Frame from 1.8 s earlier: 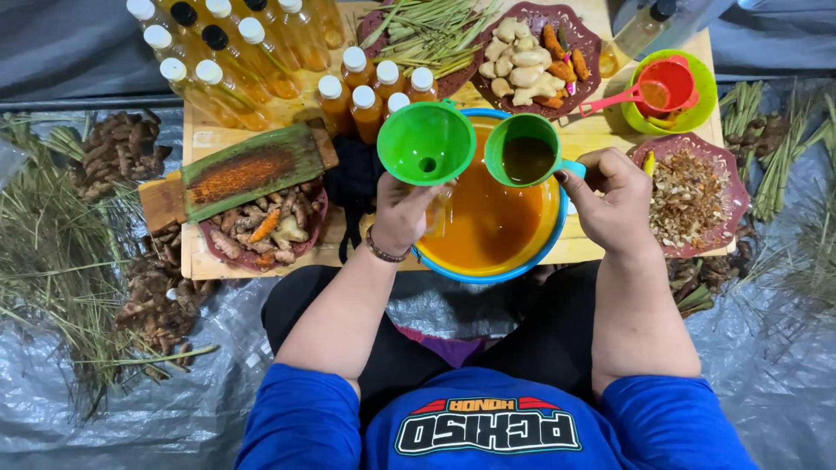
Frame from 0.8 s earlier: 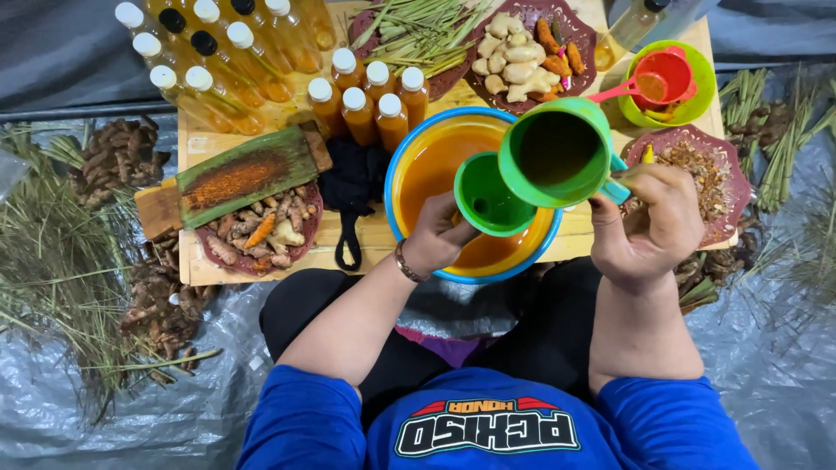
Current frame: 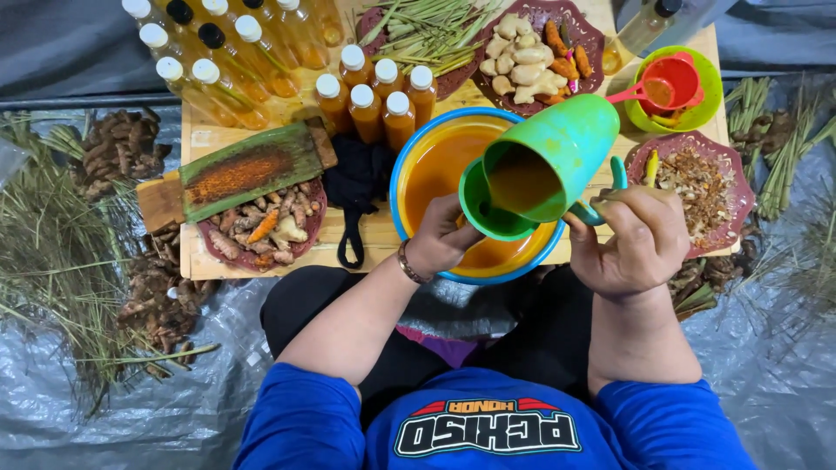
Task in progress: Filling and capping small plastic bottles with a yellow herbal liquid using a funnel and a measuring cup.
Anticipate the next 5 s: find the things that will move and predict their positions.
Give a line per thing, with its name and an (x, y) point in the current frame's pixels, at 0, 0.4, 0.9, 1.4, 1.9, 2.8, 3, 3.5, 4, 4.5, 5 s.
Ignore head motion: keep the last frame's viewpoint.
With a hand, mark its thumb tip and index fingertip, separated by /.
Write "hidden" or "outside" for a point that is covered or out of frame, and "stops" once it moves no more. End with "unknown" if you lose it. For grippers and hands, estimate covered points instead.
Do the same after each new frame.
green plastic funnel: (494, 204) (493, 205) (493, 208) (481, 177) (462, 174) (444, 158) (419, 143) (423, 157) (473, 188) (489, 199) (487, 201)
green plastic cup with handle: (551, 157) (554, 155) (559, 153) (604, 118) (529, 162) (499, 193) (488, 213) (524, 176) (591, 123) (550, 146) (551, 143)
small clear plastic bottle: hidden hidden hidden hidden (454, 237) (447, 221) (446, 218) (444, 212) hidden hidden hidden
left hand: (487, 225)/(494, 211) (490, 225)/(495, 212) (490, 227)/(496, 214) (478, 205)/(482, 197) (468, 208)/(467, 192) (454, 192)/(455, 179) (437, 181)/(436, 163) (439, 191)/(439, 163) (468, 215)/(471, 203) (486, 220)/(490, 203) (485, 222)/(489, 206)
right hand: (568, 202)/(599, 205) (570, 206)/(598, 207) (567, 211)/(589, 216) (601, 182)/(628, 176) (535, 192)/(538, 179) (509, 219)/(517, 214) (507, 226)/(515, 215) (568, 191)/(575, 187) (617, 163)/(644, 155) (580, 192)/(609, 180) (578, 190)/(611, 186)

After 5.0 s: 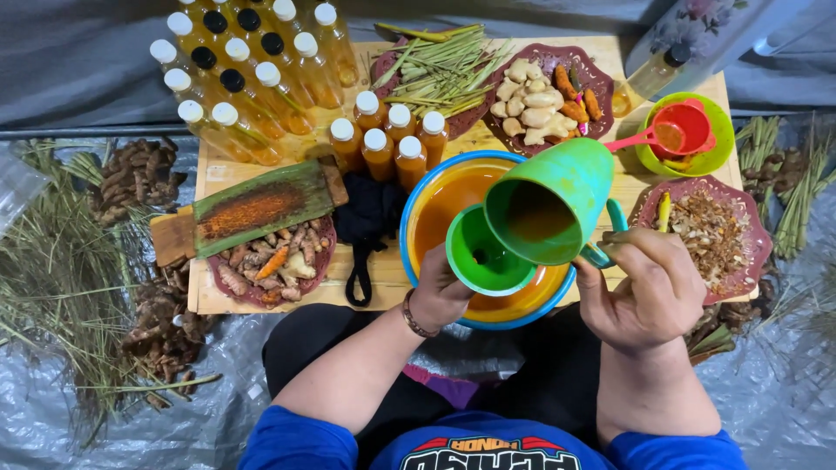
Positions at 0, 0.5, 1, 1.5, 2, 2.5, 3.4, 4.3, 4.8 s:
green plastic funnel: (489, 252) (488, 253) (489, 252) (486, 248) (486, 249) (474, 222) (459, 219) (463, 222) (486, 237)
green plastic cup with handle: (550, 201) (552, 202) (555, 198) (552, 195) (552, 195) (600, 172) (525, 203) (543, 181) (560, 188)
left hand: (487, 272)/(490, 257) (487, 274)/(490, 256) (486, 271)/(489, 259) (484, 270)/(488, 248) (483, 269)/(490, 251) (475, 254)/(473, 236) (464, 253)/(465, 235) (468, 255)/(465, 230) (483, 263)/(488, 249)
right hand: (578, 248)/(610, 246) (576, 249)/(603, 252) (575, 254)/(604, 254) (571, 254)/(596, 256) (565, 257)/(581, 258) (611, 231)/(643, 231) (524, 236)/(523, 227) (582, 218)/(600, 214) (591, 228)/(622, 222)

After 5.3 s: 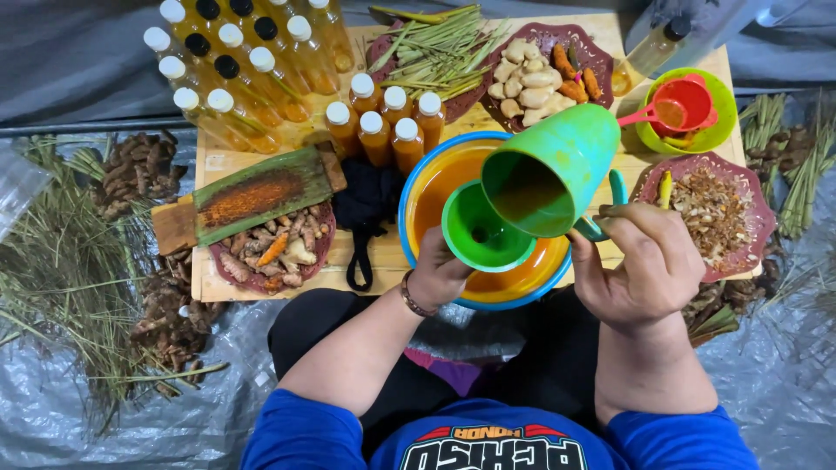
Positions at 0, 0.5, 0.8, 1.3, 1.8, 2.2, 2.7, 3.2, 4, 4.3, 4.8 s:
green plastic funnel: (487, 227) (488, 227) (488, 228) (486, 231) (484, 230) (480, 222) (455, 205) (450, 201) (485, 222) stops
green plastic cup with handle: (550, 171) (551, 169) (552, 171) (553, 173) (554, 174) (596, 148) (522, 191) (525, 197) (563, 167) (560, 168) (556, 171)
left hand: (486, 255)/(491, 237) (488, 254)/(491, 236) (486, 253)/(491, 239) (482, 255)/(488, 241) (480, 255)/(487, 241) (477, 251)/(482, 234) (452, 240)/(459, 225) (455, 237)/(451, 216) (483, 249)/(489, 232) stops
right hand: (573, 218)/(602, 219) (569, 223)/(598, 224) (569, 227)/(594, 229) (573, 234)/(597, 234) (570, 236)/(590, 236) (587, 217)/(607, 223) (517, 231)/(519, 227) (564, 216)/(575, 205) (585, 223)/(613, 220) (576, 228)/(601, 227) (571, 234)/(595, 234)

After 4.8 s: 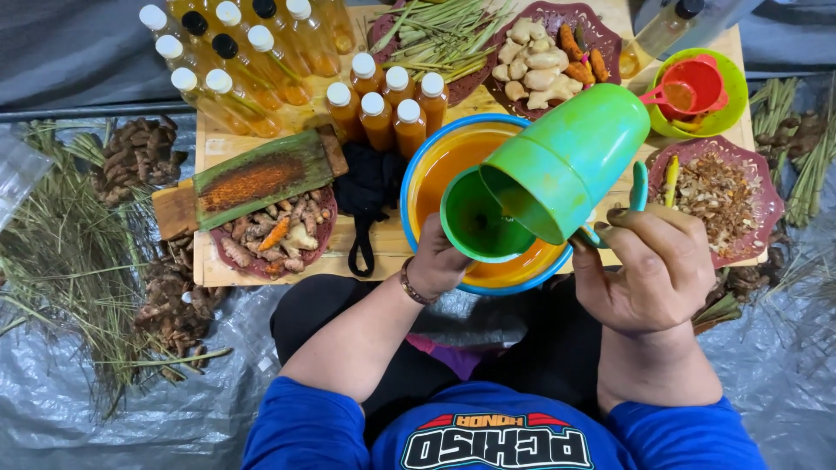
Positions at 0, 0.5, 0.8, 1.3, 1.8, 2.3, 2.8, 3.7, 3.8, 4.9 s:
green plastic funnel: (487, 214) (482, 218) (468, 201) (452, 191) (475, 196) (489, 206) stops
green plastic cup with handle: (566, 162) (567, 171) (545, 148) (509, 221) (567, 144) (563, 159) (568, 160) (570, 163) (572, 162) (564, 163)
left hand: (484, 242)/(489, 227) (482, 241)/(487, 231) (467, 233)/(473, 221) (452, 226)/(458, 213) (476, 227)/(477, 207) (485, 234)/(491, 219) stops
right hand: (579, 227)/(604, 228) (584, 225)/(591, 240) (553, 182)/(570, 180) (529, 229)/(532, 217) (611, 184)/(634, 179) (595, 209)/(628, 204) (590, 211)/(622, 215) (590, 220)/(619, 222) (589, 218)/(619, 221) (590, 219)/(623, 216)

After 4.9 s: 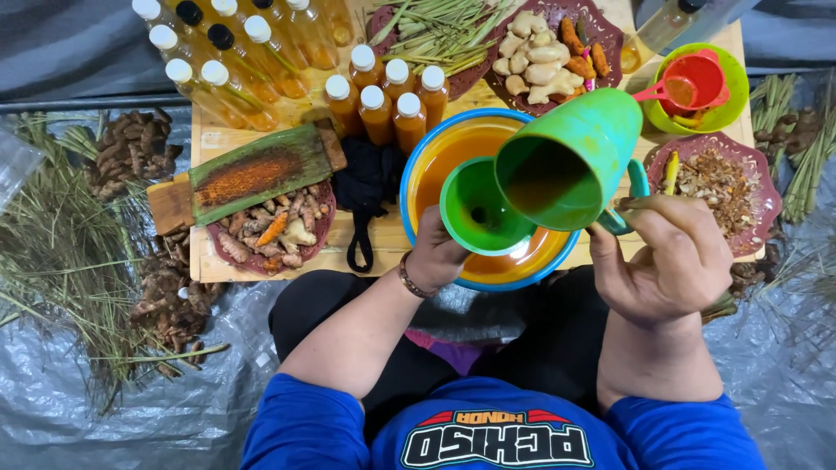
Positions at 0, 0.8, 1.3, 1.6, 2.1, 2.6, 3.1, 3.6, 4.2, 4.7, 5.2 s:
green plastic funnel: (487, 206) (459, 179) (452, 177) (452, 176) (458, 180) (486, 191) (537, 191) (590, 140) (621, 134) stops
green plastic cup with handle: (568, 158) (530, 160) (544, 151) (560, 147) (600, 138) (614, 144) stops
left hand: (485, 234)/(492, 219) (462, 212)/(465, 201) (457, 212)/(460, 194) (452, 209)/(457, 193) (461, 214)/(462, 196) (478, 224)/(483, 215) (505, 236)/(484, 188) (502, 233)/(476, 173) (504, 229)/(486, 188) (526, 254)/(495, 167) (524, 240)/(501, 195)
right hand: (592, 215)/(626, 212) (526, 198)/(527, 201) (550, 191)/(558, 189) (589, 175)/(603, 174) (625, 163)/(629, 166) (586, 176)/(600, 145) (564, 212)/(555, 215) (610, 164)/(602, 163) (511, 235)/(507, 178) (474, 253)/(485, 209) (532, 235)/(536, 196)

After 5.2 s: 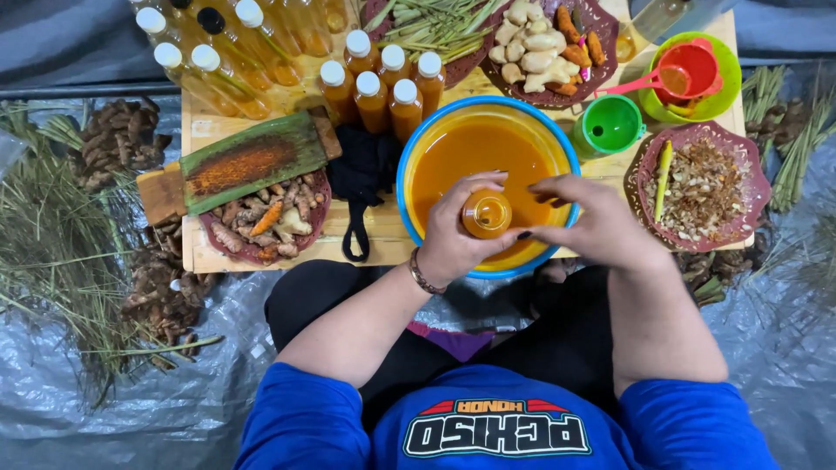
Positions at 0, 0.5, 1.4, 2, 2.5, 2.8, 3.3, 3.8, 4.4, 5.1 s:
small clear plastic bottle: (486, 214) (487, 209) (489, 219) (494, 220) (496, 231) (494, 241) (495, 244) (497, 266) (401, 171) (277, 63)
white bottle cap: hidden hidden (505, 221) (515, 219) (519, 229) (518, 244) (519, 256) (521, 268) (392, 159) (258, 43)
left hand: (526, 234)/(503, 188) (521, 230)/(504, 187) (523, 244)/(507, 194) (529, 249)/(510, 197) (522, 255)/(510, 209) (513, 276)/(510, 232) (515, 263)/(509, 226) (508, 292)/(511, 258) (445, 191)/(421, 143) (309, 47)/(251, 29)
right hand: (533, 229)/(537, 190) (565, 209)/(576, 192) (506, 229)/(497, 212) (502, 232)/(514, 202) (503, 240)/(510, 211) (495, 256)/(503, 218) (504, 225)/(524, 239) (507, 271)/(509, 263) (556, 172)/(556, 189) (521, 191)/(525, 193)

